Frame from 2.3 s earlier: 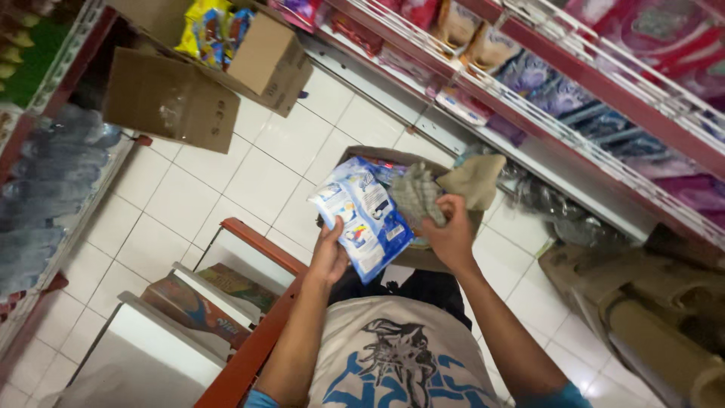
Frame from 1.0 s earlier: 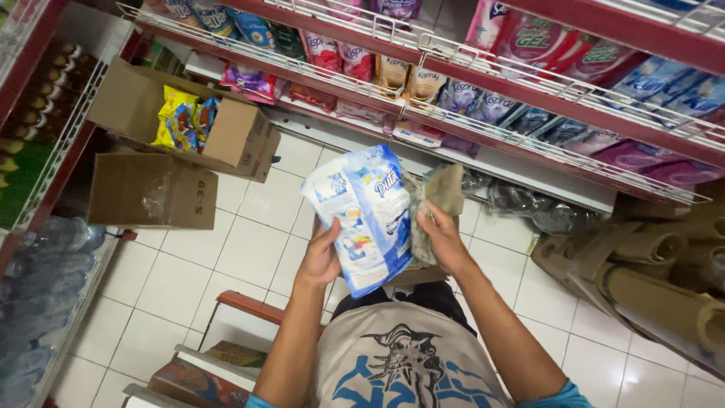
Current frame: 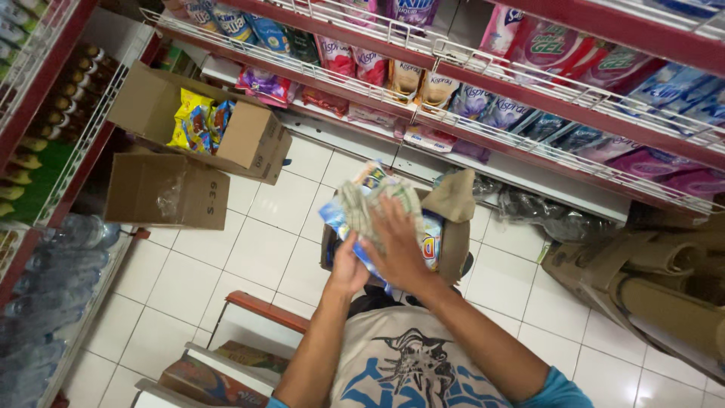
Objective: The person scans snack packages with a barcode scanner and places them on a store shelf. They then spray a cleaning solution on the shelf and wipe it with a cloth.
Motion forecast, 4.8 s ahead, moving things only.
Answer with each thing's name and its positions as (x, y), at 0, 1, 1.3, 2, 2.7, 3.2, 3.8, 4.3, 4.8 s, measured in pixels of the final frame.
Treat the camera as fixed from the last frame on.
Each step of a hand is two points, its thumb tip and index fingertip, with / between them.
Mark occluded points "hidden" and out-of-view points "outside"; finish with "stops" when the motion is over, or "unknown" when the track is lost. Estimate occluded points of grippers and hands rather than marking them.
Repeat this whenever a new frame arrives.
blue-white detergent pouch with purple sachet: (353, 215) (327, 230) (327, 225) (414, 219) (607, 125) outside outside outside outside
grey-green checkered cloth: (379, 206) (383, 209) (392, 188) (398, 183) (406, 177) stops
left hand: (353, 227)/(372, 217) (309, 232)/(331, 221) (314, 228)/(335, 218) (383, 202)/(403, 199) (588, 62)/(561, 53) (643, 19)/outside (621, 0)/outside outside outside
right hand: (366, 240)/(374, 208) (394, 218)/(398, 214) (416, 166)/(417, 165) (454, 209)/(454, 188) (622, 169)/(662, 120) outside outside outside outside

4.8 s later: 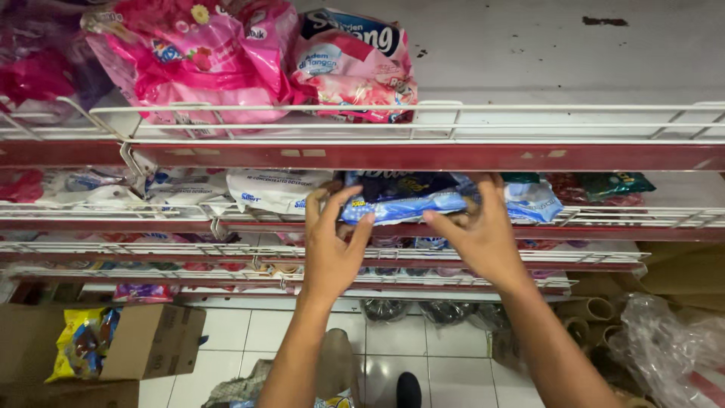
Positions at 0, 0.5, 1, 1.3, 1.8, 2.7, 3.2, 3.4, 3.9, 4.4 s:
grey-green checkered cloth: (244, 388) (244, 388) (244, 388) (244, 388) (244, 388) (244, 388) (244, 388) (244, 388) (244, 388) (276, 395)
left hand: (370, 216)/(359, 190) (374, 221)/(369, 203) (372, 270)/(368, 241) (325, 406)/(315, 390) outside outside outside outside outside outside
right hand: (430, 212)/(457, 162) (430, 215)/(426, 198) (395, 256)/(395, 238) (349, 368)/(345, 371) outside outside outside outside (316, 394)/(310, 383) (294, 398)/(294, 392)

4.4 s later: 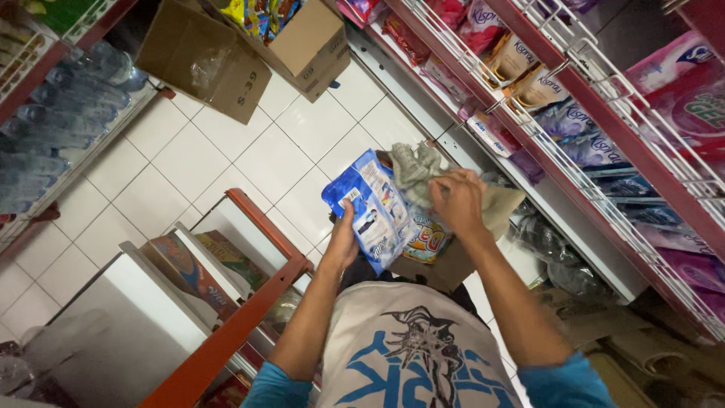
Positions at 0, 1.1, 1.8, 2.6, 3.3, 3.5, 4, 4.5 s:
blue-white detergent pouch with green sachet: (372, 211) (397, 197) (403, 190) (360, 184) (304, 199) (278, 198) (315, 205) (319, 204)
grey-green checkered cloth: (419, 172) (438, 210) (431, 227) (448, 208) (445, 166) stops
black barcode scanner: (361, 205) (361, 205) (361, 205) (361, 205) (361, 205) (361, 205) (361, 223) (353, 230)
left hand: (346, 200)/(368, 196) (354, 178)/(393, 177) (369, 183)/(389, 175) (318, 177)/(347, 167) (273, 211)/(295, 192) (286, 215)/(280, 200) (332, 218)/(326, 201) (318, 209)/(320, 196)
right hand: (433, 187)/(434, 183) (432, 210)/(452, 171) (436, 219)/(442, 206) (456, 199)/(460, 191) (403, 207)/(404, 197) (386, 226)/(383, 217) (383, 241)/(381, 228) (396, 266)/(378, 240)

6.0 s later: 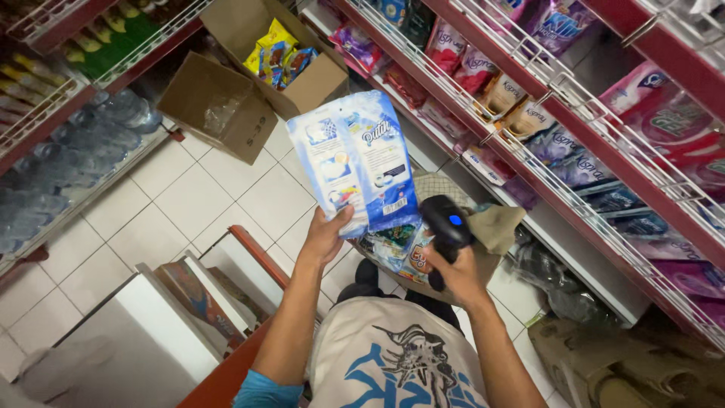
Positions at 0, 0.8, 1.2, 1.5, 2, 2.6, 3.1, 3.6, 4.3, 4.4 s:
blue-white detergent pouch with green sachet: (355, 162) (356, 164) (357, 193) (377, 182) (524, 235) (664, 235) outside outside outside outside
black barcode scanner: (445, 228) (431, 237) (409, 235) (411, 227) (415, 211) stops
left hand: (351, 209)/(354, 188) (354, 204)/(357, 190) (358, 222)/(361, 214) (380, 223)/(386, 210) (472, 228)/(481, 202) (594, 211)/(598, 197) outside outside outside outside
right hand: (420, 250)/(426, 233) (416, 258)/(416, 248) (403, 244)/(410, 245) (407, 220)/(412, 210) (532, 257)/(514, 249) (653, 283)/(656, 262) outside outside outside outside

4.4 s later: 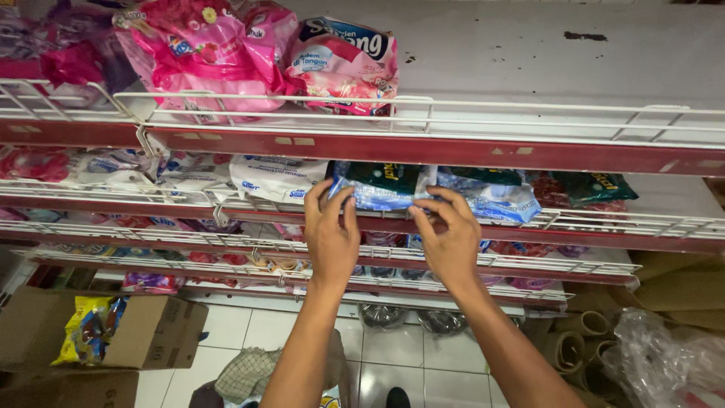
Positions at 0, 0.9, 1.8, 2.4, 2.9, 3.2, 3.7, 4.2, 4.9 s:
blue-white detergent pouch with green sachet: outside outside outside outside (229, 401) (232, 402) outside outside outside
black barcode scanner: outside outside (244, 407) outside (253, 397) (244, 396) (285, 387) (275, 398) (236, 390)
left hand: (351, 200)/(351, 188) outside (280, 407)/(269, 393) (259, 392)/(254, 393) (253, 397)/(232, 382) (256, 394)/(240, 385) outside outside outside
right hand: (412, 210)/(417, 201) (336, 388)/(334, 382) outside outside outside outside (314, 397)/(321, 395) (312, 379)/(308, 402) outside/(281, 376)

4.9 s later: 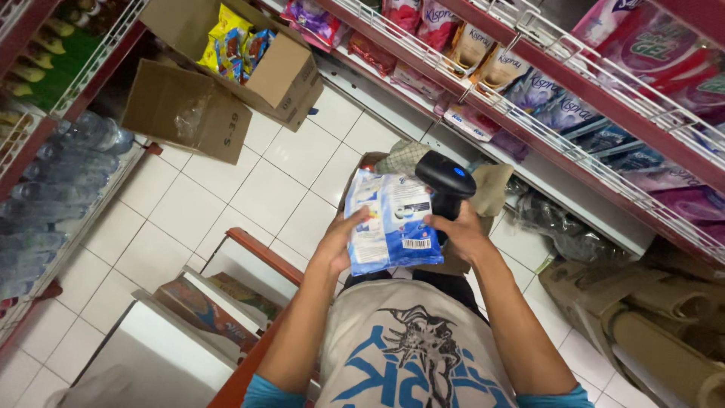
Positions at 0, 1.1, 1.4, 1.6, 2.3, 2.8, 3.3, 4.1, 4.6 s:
blue-white detergent pouch with green sachet: (391, 221) (342, 176) (341, 183) (340, 198) (335, 222) (350, 219) (379, 225) (378, 182) (367, 205)
grey-green checkered cloth: (403, 159) (403, 159) (403, 159) (403, 159) (403, 172) (398, 184) (394, 169) (393, 198) (422, 201)
black barcode scanner: (445, 181) (428, 226) (427, 213) (417, 218) (391, 225) (391, 225) hidden hidden hidden
left hand: (364, 210)/(376, 205) (335, 187)/(336, 178) (337, 189)/(336, 183) (338, 198)/(336, 191) (318, 216)/(332, 211) (321, 202)/(344, 199) (363, 209)/(389, 205) (360, 194)/(392, 186) (335, 191)/(368, 182)
right hand: (424, 219)/(433, 188) (412, 242)/(419, 241) (415, 235)/(424, 231) (411, 230)/(421, 232) (390, 176)/(390, 165) (410, 207)/(411, 179) (397, 187)/(402, 159) (378, 234)/(376, 196) (418, 209)/(417, 187)

